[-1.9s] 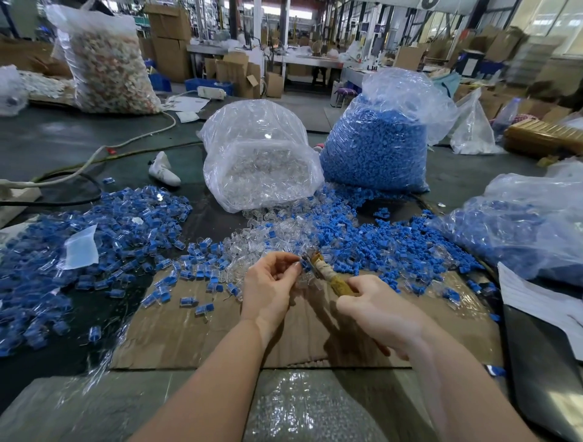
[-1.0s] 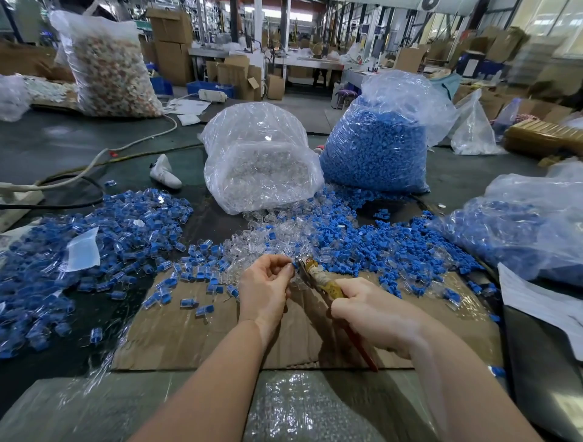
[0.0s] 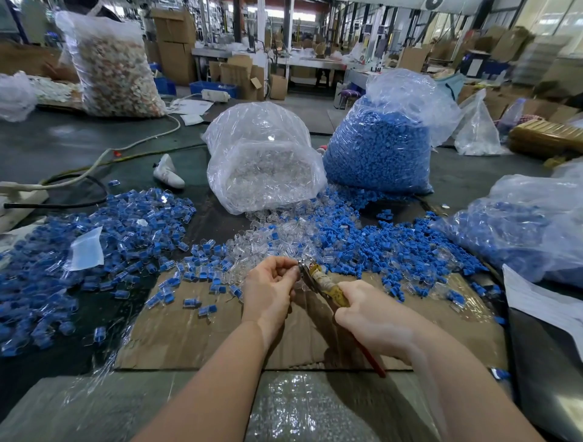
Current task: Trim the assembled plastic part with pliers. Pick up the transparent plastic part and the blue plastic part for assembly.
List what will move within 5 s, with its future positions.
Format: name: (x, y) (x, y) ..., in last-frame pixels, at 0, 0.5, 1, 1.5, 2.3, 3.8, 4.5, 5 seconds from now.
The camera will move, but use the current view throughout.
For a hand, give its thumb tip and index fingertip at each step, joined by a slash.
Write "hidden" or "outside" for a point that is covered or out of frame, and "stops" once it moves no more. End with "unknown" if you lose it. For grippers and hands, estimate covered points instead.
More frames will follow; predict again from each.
pliers with yellow and red handles: (333, 294) (331, 294) (345, 275) (382, 265) (396, 280) stops
left hand: (297, 269)/(301, 263) (294, 266)/(299, 262) (295, 267)/(298, 263) (302, 269)/(309, 262) (255, 240)/(256, 232) (316, 283)/(316, 266) (311, 279)/(312, 260) (309, 279)/(316, 275)
right hand: (335, 306)/(329, 309) (337, 306)/(331, 307) (345, 291)/(338, 289) (372, 267)/(398, 245) (340, 285)/(337, 276) (344, 281)/(335, 269) (341, 286)/(334, 272) (333, 278)/(329, 276)

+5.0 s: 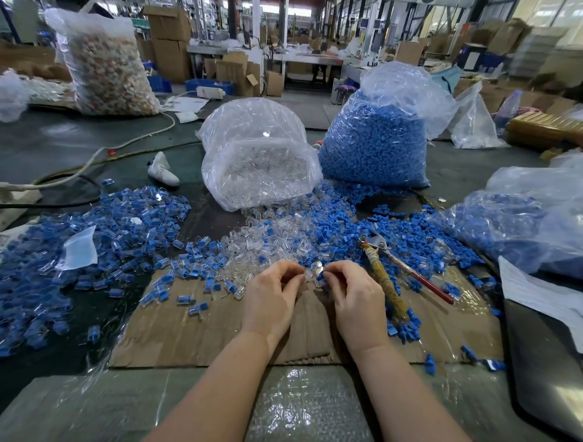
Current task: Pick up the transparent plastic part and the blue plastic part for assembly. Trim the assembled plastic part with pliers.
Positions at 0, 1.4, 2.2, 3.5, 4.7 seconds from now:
pliers with yellow and red handles: (391, 274) (391, 274) (380, 265) (328, 274) (380, 269)
small transparent plastic part: (303, 275) (304, 275) hidden (286, 252) hidden
small blue plastic part: (322, 275) (309, 277) hidden (289, 249) hidden
left hand: (304, 275)/(310, 270) (303, 275)/(308, 271) (302, 274)/(303, 268) (282, 250)/(282, 250) (194, 242)/(198, 236)
right hand: (328, 273)/(324, 270) (303, 283)/(306, 271) (372, 269)/(410, 254) (334, 298)/(324, 298) (367, 274)/(388, 255)

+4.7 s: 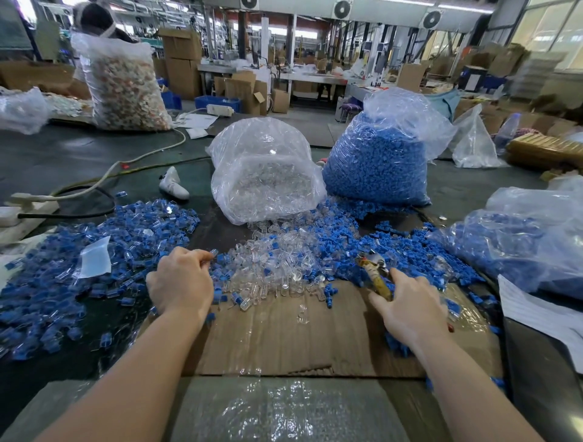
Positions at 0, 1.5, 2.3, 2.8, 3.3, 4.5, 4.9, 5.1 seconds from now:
pliers with yellow and red handles: (382, 284) (392, 294) (392, 294) (392, 294) (392, 294) (378, 278) (382, 282) (370, 277)
small blue plastic part: hidden (329, 291) (325, 289) (317, 295) (317, 298) hidden hidden hidden
left hand: (204, 254)/(207, 248) (323, 306)/(321, 288) (305, 294)/(311, 285) (310, 297)/(315, 291) (310, 299)/(319, 295) (309, 296)/(309, 292) (308, 294)/(309, 290) (304, 288)/(304, 283)
right hand: (369, 289)/(390, 271) (337, 289)/(329, 286) (330, 292)/(328, 291) (319, 301)/(328, 308) (316, 303)/(324, 310) (368, 281)/(397, 269) (386, 290)/(403, 291) (367, 278)/(378, 292)

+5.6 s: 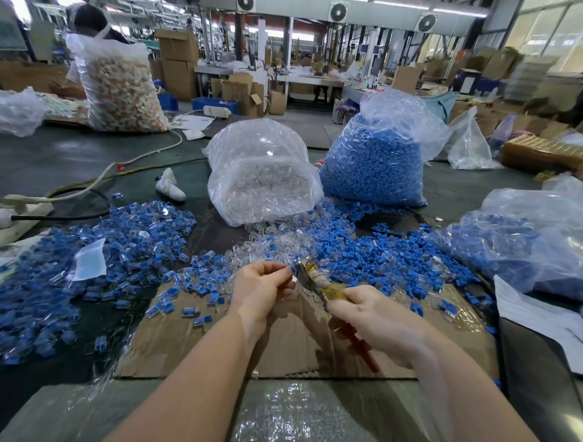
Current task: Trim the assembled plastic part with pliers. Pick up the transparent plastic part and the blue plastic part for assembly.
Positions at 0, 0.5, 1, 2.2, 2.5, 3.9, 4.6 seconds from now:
pliers with yellow and red handles: (332, 293) (331, 294) (331, 294) (332, 299) (343, 290) (389, 294) (389, 294)
left hand: (291, 272)/(290, 270) (288, 270)/(287, 269) (289, 270)/(287, 269) (291, 273)/(291, 272) (268, 264)/(269, 265) (320, 297)/(318, 285) (306, 291)/(309, 290)
right hand: (326, 307)/(335, 319) (334, 321)/(325, 316) (335, 318)/(328, 314) (332, 311)/(332, 308) (338, 310)/(332, 298) (320, 291)/(318, 282) (326, 292)/(322, 282)

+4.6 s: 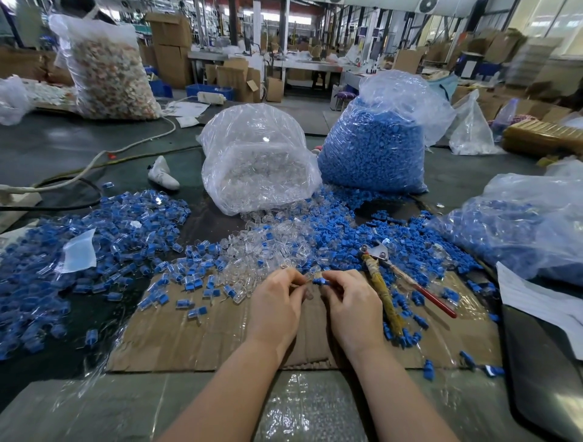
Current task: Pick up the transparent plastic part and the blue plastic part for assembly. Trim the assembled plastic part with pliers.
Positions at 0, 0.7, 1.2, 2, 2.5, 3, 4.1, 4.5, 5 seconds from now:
pliers with yellow and red handles: (391, 283) (391, 283) (391, 283) (391, 283) (391, 283) (391, 283) (354, 263) (329, 282) (325, 282)
small transparent plastic part: (307, 283) (305, 281) (304, 281) (302, 285) (304, 285) (305, 286) (293, 267) (289, 261) (287, 260)
small blue plastic part: (321, 281) (319, 281) (311, 282) (308, 286) (308, 287) (309, 288) (296, 265) (291, 258) (291, 260)
left hand: (305, 281)/(308, 280) (304, 288)/(310, 276) (302, 281)/(308, 277) (300, 282)/(309, 279) (300, 283)/(309, 279) (304, 287)/(308, 282) (298, 276)/(298, 272) (285, 261)/(285, 257) (282, 258)/(281, 254)
right hand: (326, 282)/(321, 271) (326, 282)/(320, 274) (315, 280)/(317, 285) (306, 292)/(306, 277) (302, 292)/(302, 278) (305, 292)/(302, 280) (350, 267)/(357, 284) (330, 310)/(327, 307) (329, 309)/(313, 302)

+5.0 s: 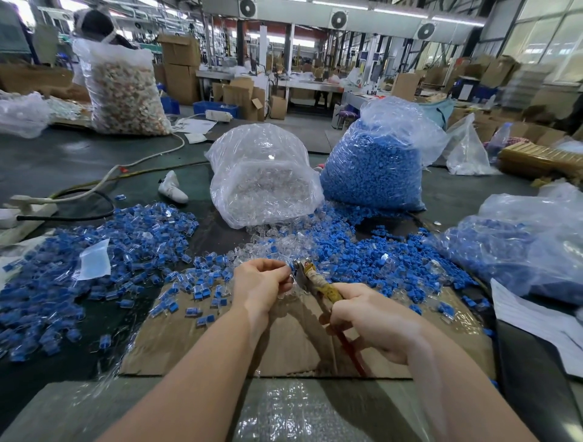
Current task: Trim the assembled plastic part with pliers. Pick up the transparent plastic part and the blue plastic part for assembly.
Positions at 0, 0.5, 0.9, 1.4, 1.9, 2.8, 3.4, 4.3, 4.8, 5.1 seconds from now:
pliers with yellow and red handles: (328, 293) (329, 293) (332, 298) (364, 290) (379, 290) (384, 298) stops
left hand: (287, 270)/(286, 267) (289, 270)/(289, 267) (292, 276)/(292, 272) (257, 258)/(262, 256) (214, 267)/(221, 257) (300, 286)/(297, 266) (303, 293)/(306, 278) (306, 297)/(305, 281) stops
right hand: (331, 319)/(316, 312) (332, 317)/(329, 314) (333, 314)/(332, 305) (359, 298)/(372, 272) (367, 292)/(393, 269) (326, 288)/(319, 279) (329, 296)/(319, 286) (329, 301)/(319, 291) (325, 300)/(319, 293) (320, 298)/(320, 298)

